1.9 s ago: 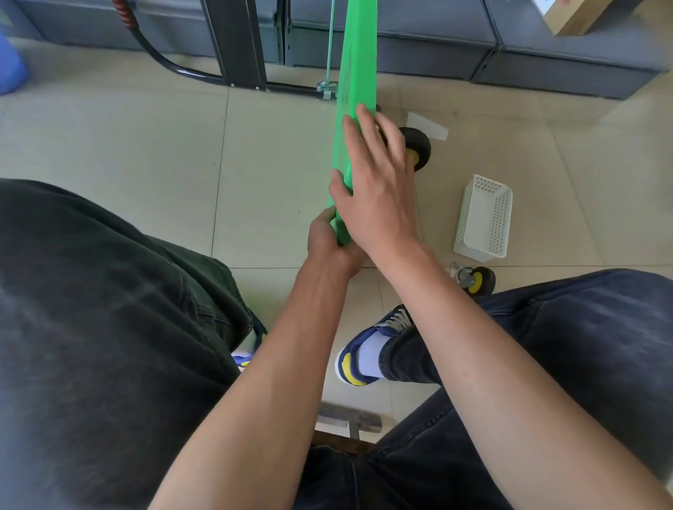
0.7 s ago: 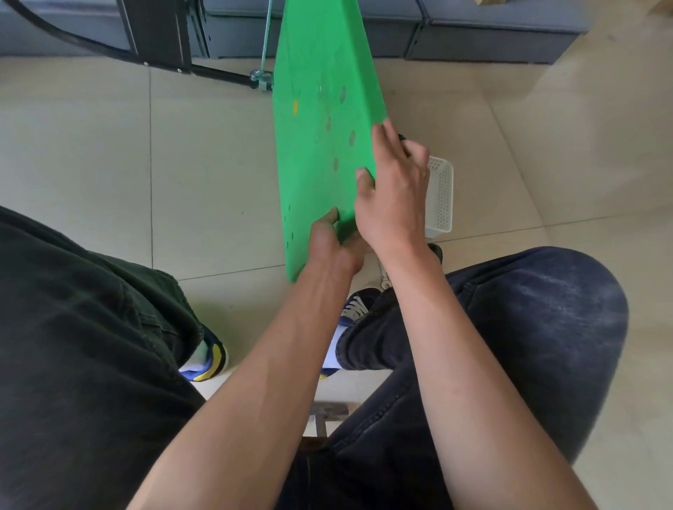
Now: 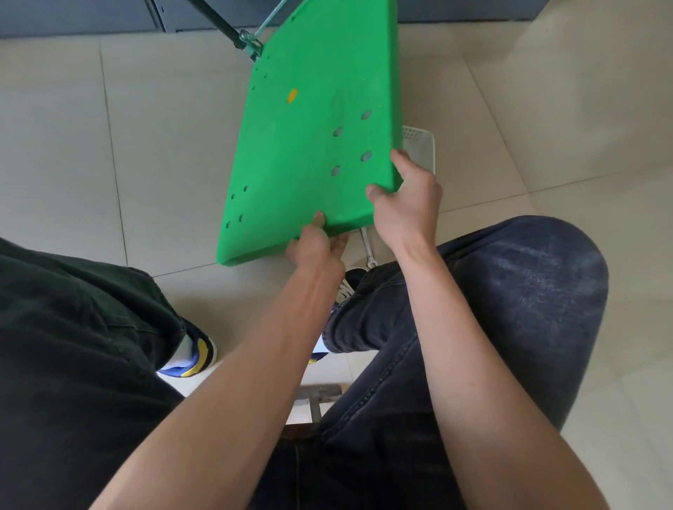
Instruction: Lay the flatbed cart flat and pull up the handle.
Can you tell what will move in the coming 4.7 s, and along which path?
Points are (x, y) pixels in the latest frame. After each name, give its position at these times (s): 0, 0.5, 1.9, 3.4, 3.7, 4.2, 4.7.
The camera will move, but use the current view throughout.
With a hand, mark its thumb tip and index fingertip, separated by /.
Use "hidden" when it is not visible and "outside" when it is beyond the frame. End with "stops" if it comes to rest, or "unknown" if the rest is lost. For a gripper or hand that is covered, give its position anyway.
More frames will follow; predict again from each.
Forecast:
green flatbed cart with black handle: (307, 105) (303, 105) (231, 103) (233, 137) (240, 133) (251, 130) (255, 110)
left hand: (329, 218)/(317, 225) (331, 216)/(318, 223) (276, 226)/(227, 243) (259, 260)/(252, 229) (271, 277)/(272, 234) (289, 262)/(287, 233) (271, 153)/(268, 142)
right hand: (375, 189)/(387, 157) (378, 182)/(393, 149) (317, 216)/(322, 194) (298, 254)/(305, 223) (318, 252)/(320, 220) (336, 249)/(337, 213) (280, 173)/(290, 156)

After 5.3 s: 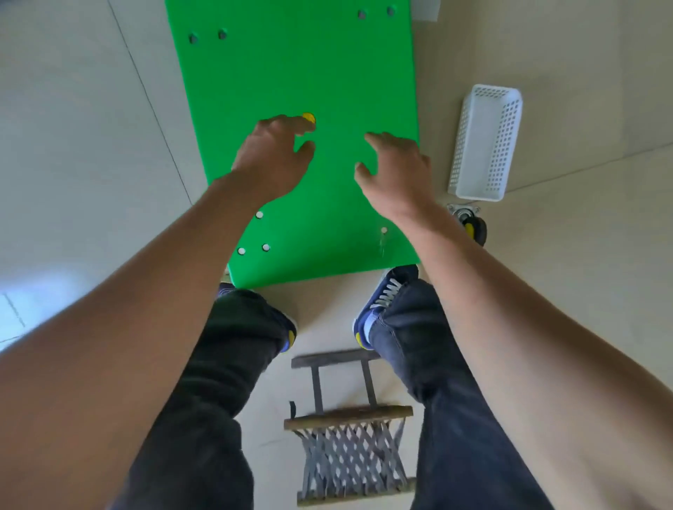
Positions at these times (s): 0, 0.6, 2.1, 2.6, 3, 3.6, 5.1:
green flatbed cart with black handle: (310, 105) (310, 105) (310, 105) (308, 117) (313, 150) (328, 245) (322, 189)

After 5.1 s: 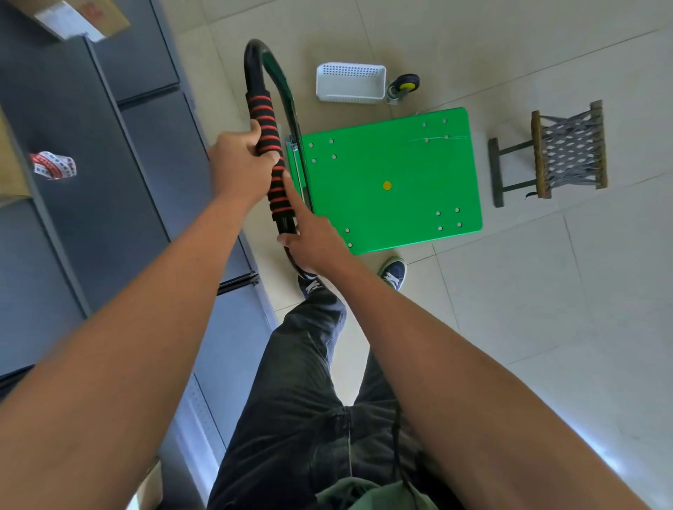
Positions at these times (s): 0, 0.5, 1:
green flatbed cart with black handle: (386, 184) (407, 187) (374, 192)
left hand: (274, 157)/(261, 127) (289, 155)/(279, 123) (241, 178)/(222, 147)
right hand: (283, 239)/(288, 172) (295, 237)/(304, 169) (259, 259)/(260, 193)

